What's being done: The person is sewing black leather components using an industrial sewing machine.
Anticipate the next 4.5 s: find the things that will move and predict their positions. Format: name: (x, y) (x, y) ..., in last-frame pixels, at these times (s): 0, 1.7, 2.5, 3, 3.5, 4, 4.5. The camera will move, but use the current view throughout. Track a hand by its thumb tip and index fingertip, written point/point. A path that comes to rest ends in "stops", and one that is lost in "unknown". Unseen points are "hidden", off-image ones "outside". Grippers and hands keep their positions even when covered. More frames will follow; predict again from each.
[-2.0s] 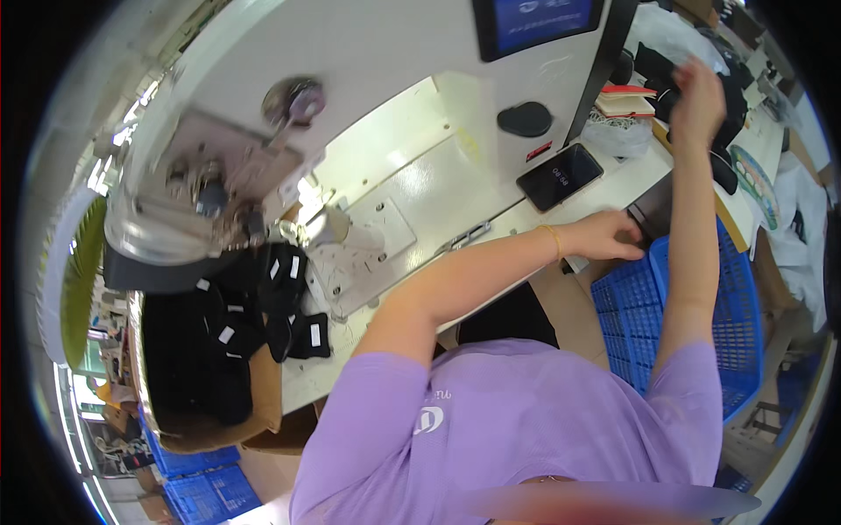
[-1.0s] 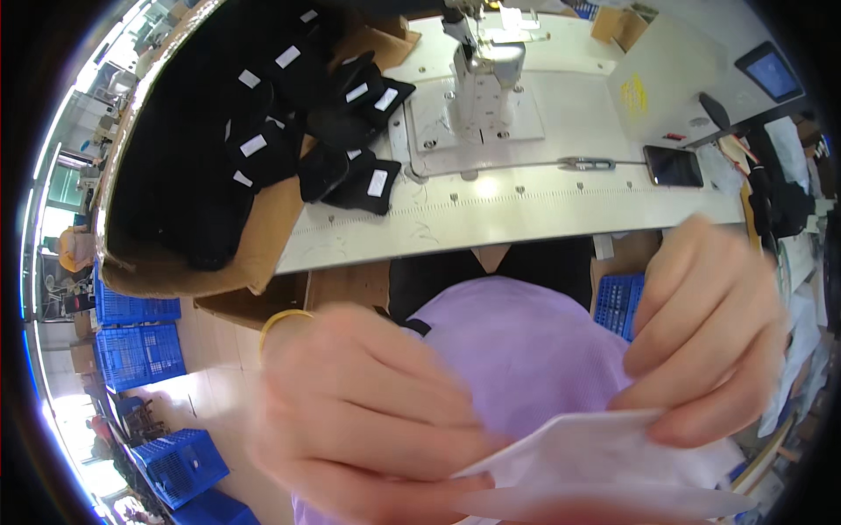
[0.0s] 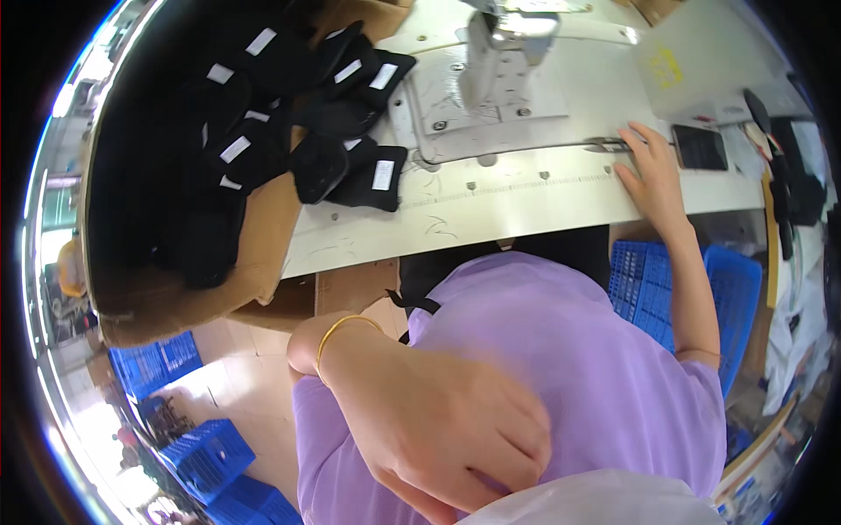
metal thread snips: (608, 144) (548, 155) (550, 106) (553, 102) (542, 83) (535, 64) (553, 53)
black shoe tongue piece: hidden (461, 102) (463, 72) (471, 62) (470, 49) (458, 37) (416, 24)
left hand: outside/(512, 498) (454, 61)/(455, 49) (434, 13)/(433, 5) (452, 97)/(473, 61) (445, 72)/(484, 50) (438, 53)/(474, 24) (464, 62)/(489, 36)
right hand: (626, 156)/(626, 133) (512, 141)/(509, 145) (522, 88)/(521, 126) (519, 86)/(522, 129) (512, 69)/(516, 116) (504, 51)/(494, 88) (518, 42)/(508, 81)

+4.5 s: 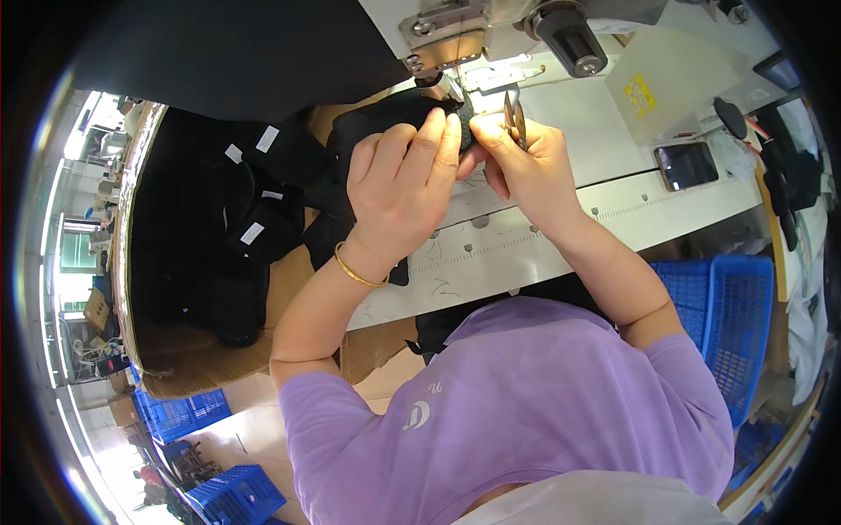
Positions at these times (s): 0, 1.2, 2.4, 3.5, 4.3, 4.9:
metal thread snips: (515, 121) (527, 120) (494, 189) (490, 192) (583, 87) (518, 198)
black shoe tongue piece: (388, 121) (407, 128) (446, 229) (458, 223) (539, 97) hidden
black shoe tongue piece: hidden hidden (345, 152) (345, 152) (344, 127) (434, 166)
left hand: (435, 149)/(451, 123) (475, 156)/(476, 139) (423, 192)/(427, 189) (436, 195)/(445, 183) (345, 147)/(344, 132) (384, 131)/(407, 108)
right hand: (479, 122)/(476, 160) (493, 120)/(488, 156) (481, 201)/(500, 186) (493, 192)/(492, 192) (577, 99)/(588, 114) (485, 180)/(499, 177)

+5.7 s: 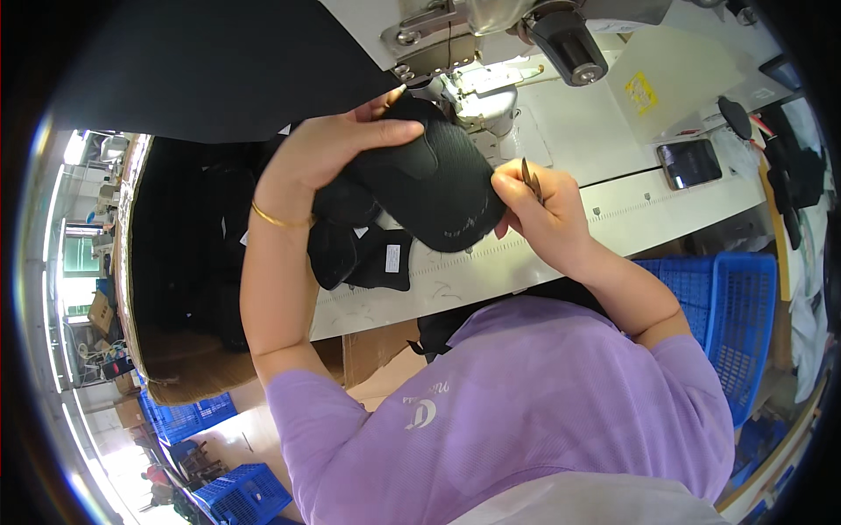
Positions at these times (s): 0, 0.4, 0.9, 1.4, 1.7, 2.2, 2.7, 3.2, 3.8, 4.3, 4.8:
metal thread snips: (532, 182) (518, 206) (518, 149) (516, 163) (509, 149) (505, 128) (516, 120) (517, 119) (522, 118) (533, 151) (498, 190)
black shoe tongue piece: (431, 177) (428, 176) (428, 150) (441, 146) (441, 137) (431, 122) (379, 121) (423, 138) (391, 124) (422, 124) (428, 232)
left hand: (407, 119)/(414, 104) (418, 112)/(420, 95) (394, 87)/(404, 90) (428, 170)/(433, 150) (421, 154)/(438, 134) (416, 139)/(434, 111) (439, 148)/(444, 118) (442, 191)/(456, 165) (466, 148)/(460, 130) (440, 143)/(440, 117) (408, 199)/(420, 177)
right hand: (489, 176)/(494, 202) (477, 191)/(488, 203) (480, 147)/(483, 179) (480, 159)/(493, 194) (475, 142)/(486, 179) (469, 129)/(476, 169) (477, 124)/(475, 158) (478, 126)/(481, 167) (484, 122)/(483, 162) (491, 136)/(470, 154) (475, 201)/(494, 185)

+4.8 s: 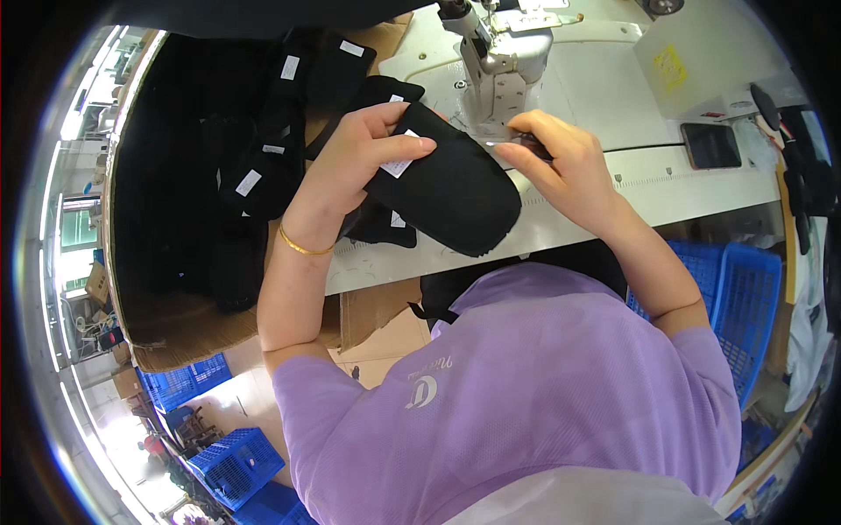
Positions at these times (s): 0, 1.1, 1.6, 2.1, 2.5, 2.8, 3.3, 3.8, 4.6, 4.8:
metal thread snips: (523, 142) (501, 140) (617, 82) (543, 141) (559, 112) (542, 118) (541, 98) (535, 77) (548, 68) (558, 67)
black shoe tongue piece: (444, 181) (468, 177) (590, 113) hidden hidden hidden hidden hidden hidden hidden
black shoe tongue piece: (380, 101) (380, 101) (382, 111) (430, 107) (465, 86) (468, 85) (473, 72) (458, 63) (456, 43) (464, 61)
left hand: (424, 144)/(437, 123) (446, 133)/(460, 127) (403, 105)/(370, 92) (381, 83)/(394, 64) (419, 23)/(435, 24) (428, 41)/(429, 37) (433, 99)/(465, 76) (435, 83)/(461, 50) (469, 104)/(453, 87) (499, 129)/(500, 113)
right hand: (497, 151)/(517, 137) (505, 138)/(500, 155) (596, 96)/(599, 103) (510, 134)/(526, 129) (519, 101)/(513, 123) (504, 109)/(513, 143) (502, 91)/(512, 136) (494, 71)/(489, 108) (505, 66)/(500, 104) (512, 67)/(515, 111)

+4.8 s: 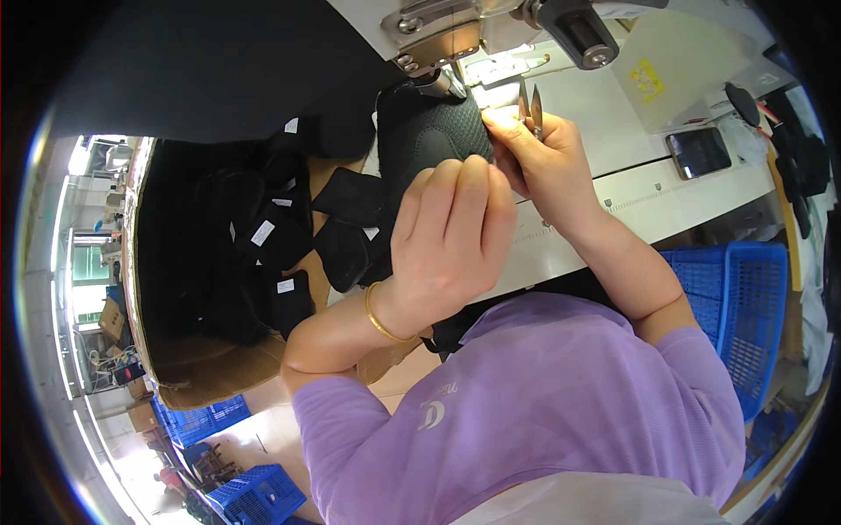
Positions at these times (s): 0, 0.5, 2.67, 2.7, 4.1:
metal thread snips: (531, 110) (527, 112) (488, 180) (486, 179) (522, 190)
black shoe tongue piece: (431, 139) (399, 116) (463, 216) (462, 217) hidden
black shoe tongue piece: (342, 137) (342, 137) (342, 137) (342, 137) (448, 186)
left hand: (480, 180)/(479, 166) (469, 141)/(467, 129) (441, 185)/(451, 180) (441, 185)/(453, 182) (406, 134)/(395, 108)
right hand: (489, 117)/(495, 159) (489, 116)/(492, 161) (493, 180)/(491, 188) (496, 176)/(494, 187) (483, 193)/(508, 198)

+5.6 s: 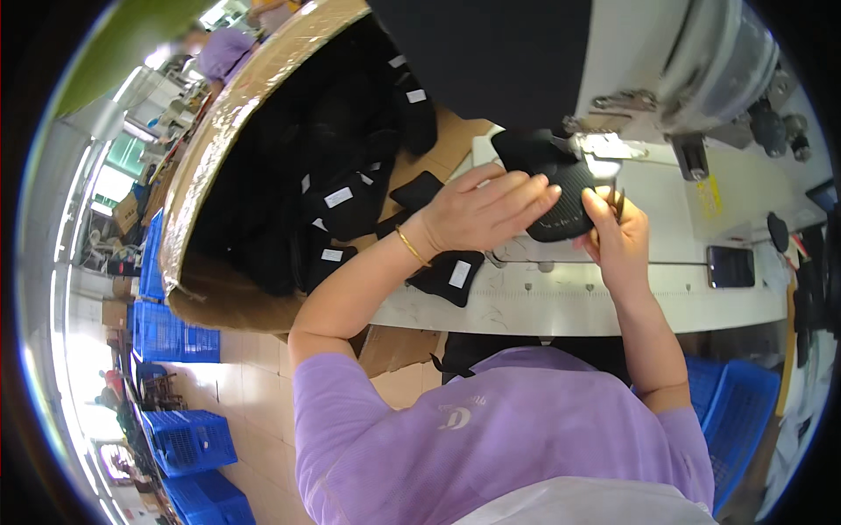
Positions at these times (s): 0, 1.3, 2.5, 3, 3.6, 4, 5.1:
metal thread snips: (618, 206) (604, 183) (613, 183) (612, 183) (586, 222) (547, 235) (564, 234)
black shoe tongue piece: (549, 184) (537, 163) (539, 159) (517, 152) (503, 195) (519, 264) (525, 257)
left hand: (525, 209)/(544, 184) (517, 180)/(549, 160) (558, 205)/(571, 192) (563, 195)/(566, 179) (498, 187)/(499, 166) (515, 224)/(530, 220) (513, 219)/(527, 219)
right hand: (583, 192)/(578, 218) (576, 174)/(565, 202) (587, 175)/(580, 211) (585, 177)/(575, 206) (584, 219)/(577, 224) (550, 244)/(561, 232) (563, 242)/(558, 242)

